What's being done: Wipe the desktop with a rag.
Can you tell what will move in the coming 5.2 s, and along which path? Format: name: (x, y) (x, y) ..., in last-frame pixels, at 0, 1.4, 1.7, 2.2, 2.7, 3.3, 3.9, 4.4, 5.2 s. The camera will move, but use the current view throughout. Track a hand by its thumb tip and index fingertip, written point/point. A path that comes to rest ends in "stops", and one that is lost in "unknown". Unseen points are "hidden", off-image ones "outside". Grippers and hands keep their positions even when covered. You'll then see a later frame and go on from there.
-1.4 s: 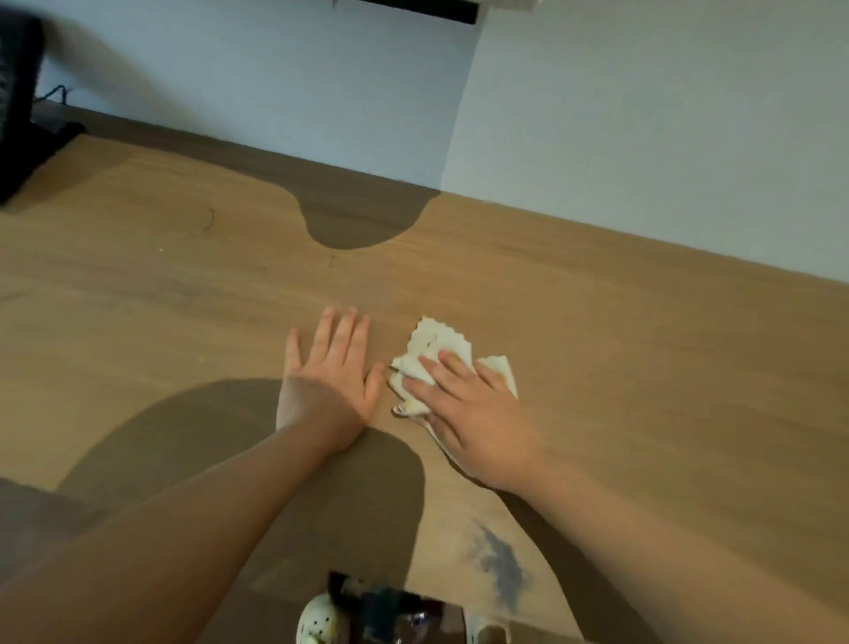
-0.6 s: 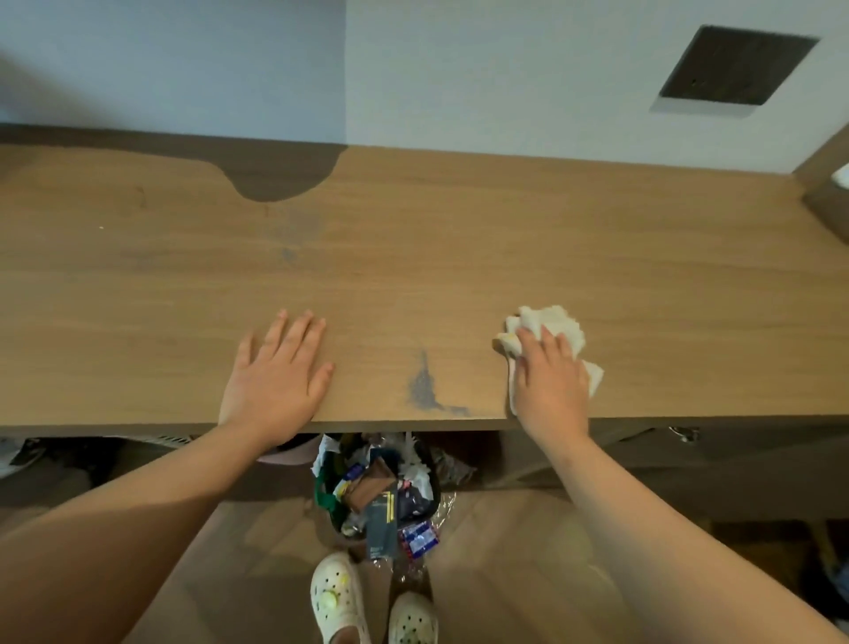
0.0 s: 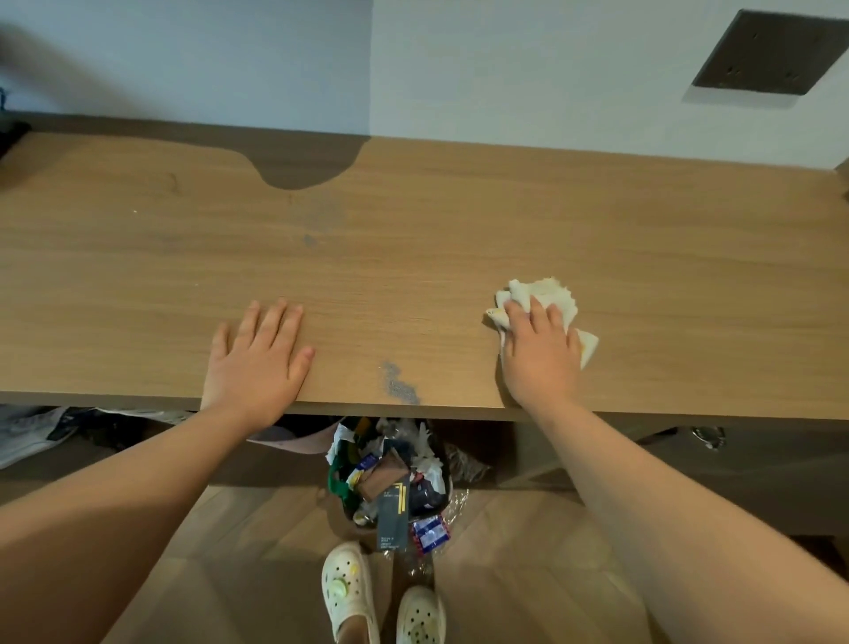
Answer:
white rag: (539, 321) (483, 289) (313, 285) (369, 224) (395, 188) (334, 177) (288, 177) (315, 162) (316, 261)
left hand: (307, 340)/(296, 299) (218, 275)/(211, 239) (219, 272)/(214, 236) (223, 234)/(211, 205) (211, 231)/(210, 209) (209, 232)/(211, 210) (206, 229)/(208, 209) (204, 227)/(204, 210) (217, 245)/(214, 216)
right hand: (512, 328)/(513, 296) (452, 287)/(471, 264) (285, 301)/(288, 266) (344, 231)/(357, 204) (365, 198)/(381, 177) (313, 182)/(320, 170) (267, 189)/(264, 170) (291, 172)/(290, 156) (310, 278)/(296, 262)

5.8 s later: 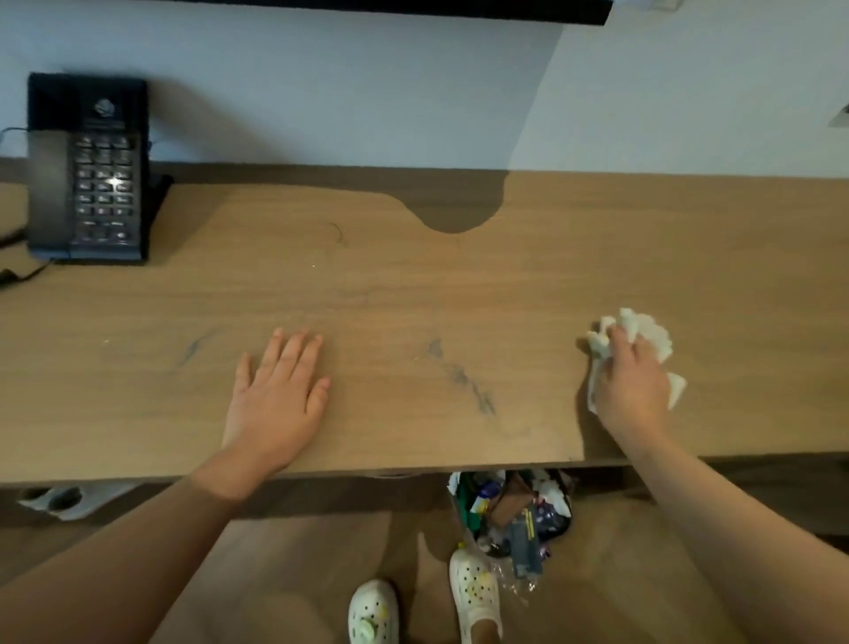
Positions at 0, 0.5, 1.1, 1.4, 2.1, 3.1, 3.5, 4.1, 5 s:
white rag: (633, 356) (649, 391) (623, 396) (490, 359) (546, 300) (492, 211) (328, 246) (336, 261) (426, 365)
left hand: (327, 372)/(317, 330) (299, 374)/(291, 326) (301, 375)/(292, 330) (301, 374)/(292, 327) (273, 322)/(256, 281) (265, 306)/(254, 275) (260, 306)/(255, 278) (261, 309)/(256, 280) (311, 367)/(309, 315)
right hand: (602, 355)/(609, 324) (617, 402)/(631, 361) (591, 394)/(611, 361) (480, 377)/(470, 330) (519, 302)/(528, 277) (473, 206)/(493, 185) (314, 259)/(296, 240) (334, 274)/(312, 258) (414, 385)/(391, 354)

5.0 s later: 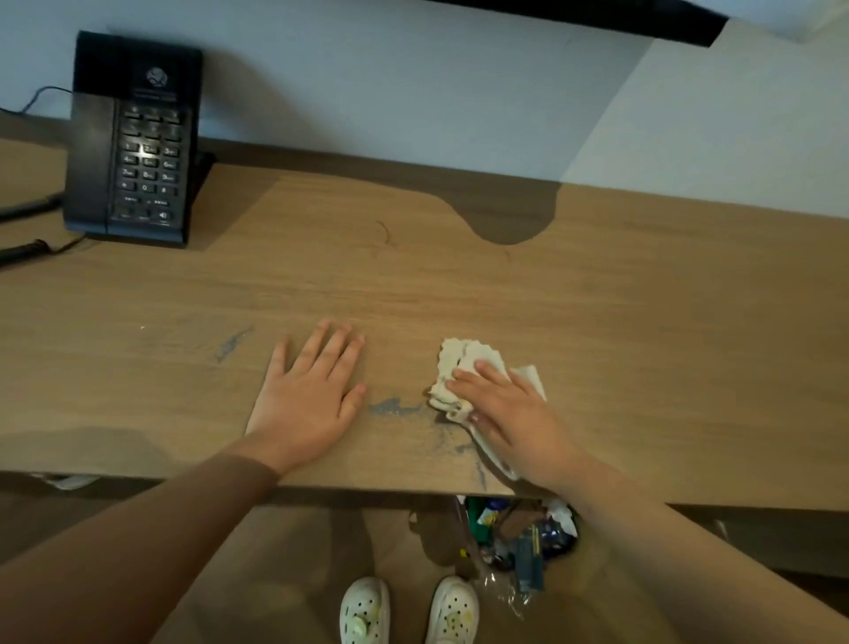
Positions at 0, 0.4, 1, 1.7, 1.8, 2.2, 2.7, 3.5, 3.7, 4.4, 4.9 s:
white rag: (478, 385) (548, 414) (528, 375) (328, 398) (262, 404) (345, 364) (331, 313) (215, 308) (397, 235) (460, 217) (309, 194)
left hand: (362, 378)/(358, 319) (297, 389)/(289, 343) (243, 403)/(234, 352) (128, 377)/(125, 330) (135, 370)/(135, 320) (123, 350)/(128, 299) (117, 345)/(125, 296) (120, 291)/(115, 249) (111, 290)/(113, 247) (109, 291)/(111, 249) (108, 292)/(120, 257)
right hand: (465, 405)/(441, 370) (515, 418)/(540, 375) (494, 376)/(508, 336) (286, 411)/(295, 364) (217, 426)/(223, 380) (305, 365)/(346, 325) (290, 327)/(313, 298) (198, 333)/(175, 302) (376, 241)/(384, 215) (431, 203)/(464, 202) (285, 189)/(294, 165)

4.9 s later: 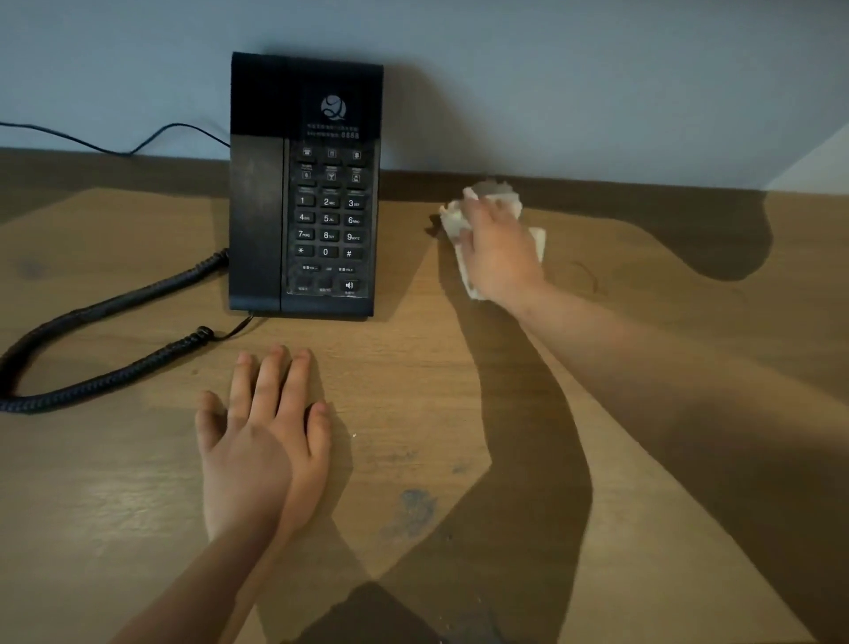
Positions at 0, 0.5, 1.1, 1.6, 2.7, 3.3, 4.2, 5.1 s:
white rag: (488, 234) (422, 387) (547, 405) (701, 458) outside (714, 525) (587, 463) (353, 447)
left hand: (317, 400)/(300, 341) (316, 400)/(294, 341) (315, 395)/(297, 342) (351, 484)/(329, 412) (413, 565)/(383, 481) (435, 604)/(384, 494) (153, 574)/(194, 451) (142, 530)/(171, 426)
right hand: (463, 231)/(464, 198) (411, 444)/(375, 402) (533, 417)/(509, 374) (672, 459)/(670, 404) (811, 531)/(827, 475) (672, 544)/(678, 469) (559, 470)/(563, 407) (336, 473)/(318, 403)

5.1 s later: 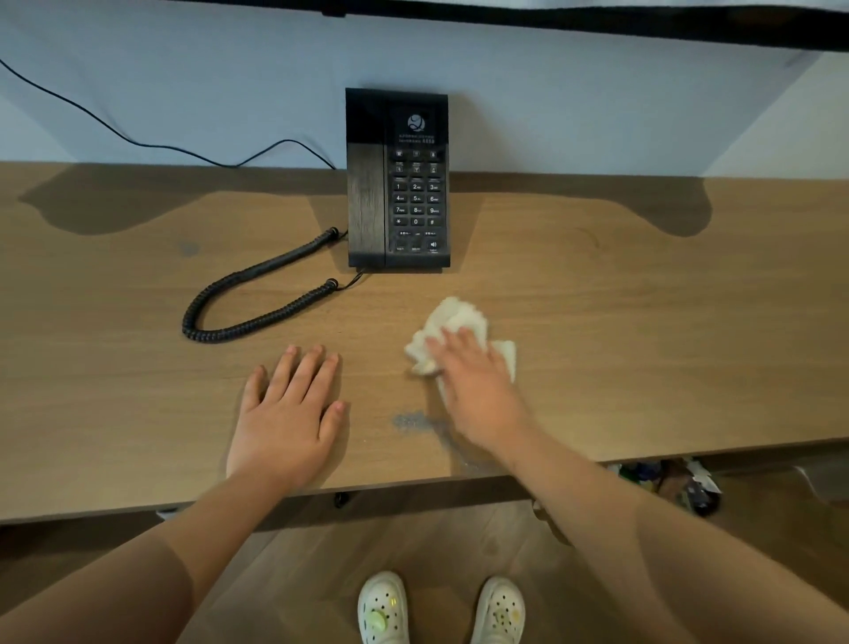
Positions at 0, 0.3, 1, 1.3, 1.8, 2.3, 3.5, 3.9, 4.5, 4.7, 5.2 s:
white rag: (458, 345) (535, 377) (480, 382) (458, 369) (557, 306) (547, 234) (486, 256) (486, 252) (416, 247) (470, 195) (414, 193)
black corded desk telephone: (398, 181) (398, 181) (398, 181) (398, 181) (398, 181) (401, 180) (398, 185) (399, 183) (322, 184) (291, 181) (269, 153)
left hand: (337, 394)/(330, 340) (333, 398)/(329, 342) (331, 404)/(332, 347) (317, 384)/(327, 351) (356, 314)/(353, 295) (351, 219)/(350, 225) (369, 226)/(347, 199) (370, 214)/(363, 199) (287, 232)/(285, 210) (255, 232)/(258, 213) (245, 194)/(241, 201)
right hand: (448, 364)/(430, 319) (529, 400)/(508, 352) (467, 407)/(452, 352) (449, 394)/(430, 343) (535, 315)/(538, 280) (538, 239)/(528, 221) (483, 272)/(462, 259) (482, 282)/(465, 259) (407, 272)/(385, 258) (456, 204)/(454, 183) (401, 192)/(394, 175)

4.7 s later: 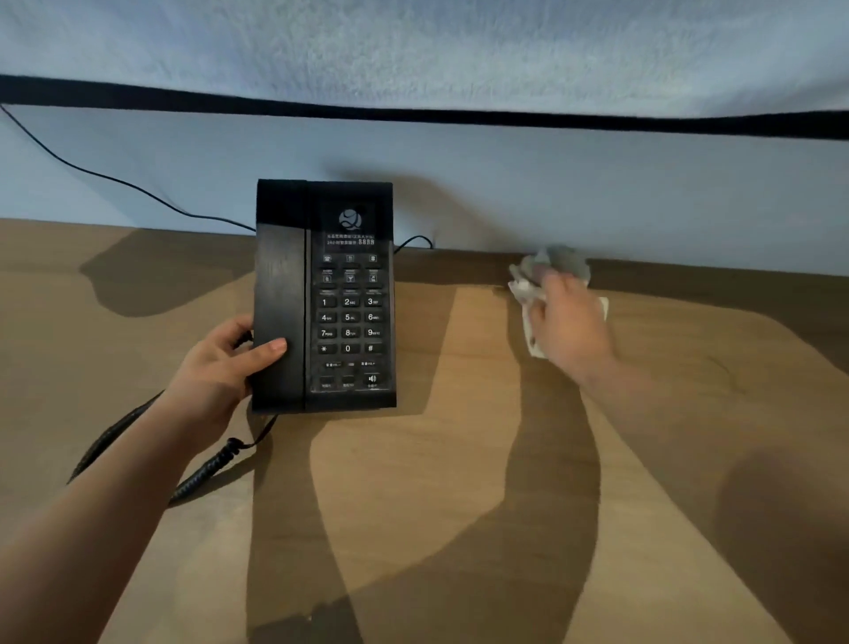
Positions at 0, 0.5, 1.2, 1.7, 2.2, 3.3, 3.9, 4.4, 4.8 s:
white rag: (554, 292) (481, 284) (433, 430) (565, 389) (563, 434) (326, 516) (429, 580) (437, 627) (684, 638)
black corded desk telephone: (325, 295) (297, 271) (341, 286) (463, 288) stops
left hand: (281, 345)/(287, 324) (262, 325)/(272, 305) (300, 325)/(306, 308) (419, 334)/(414, 312) (405, 361)/(379, 321) (217, 466)/(222, 423) (221, 558)/(215, 479) (227, 555)/(217, 480) (229, 549)/(221, 480)
right hand: (534, 303)/(535, 273) (465, 284)/(460, 258) (434, 470)/(403, 453) (552, 424)/(525, 404) (539, 483)/(525, 442) (326, 546)/(288, 505) (428, 602)/(411, 543) outside/(406, 597) (627, 627)/(644, 569)

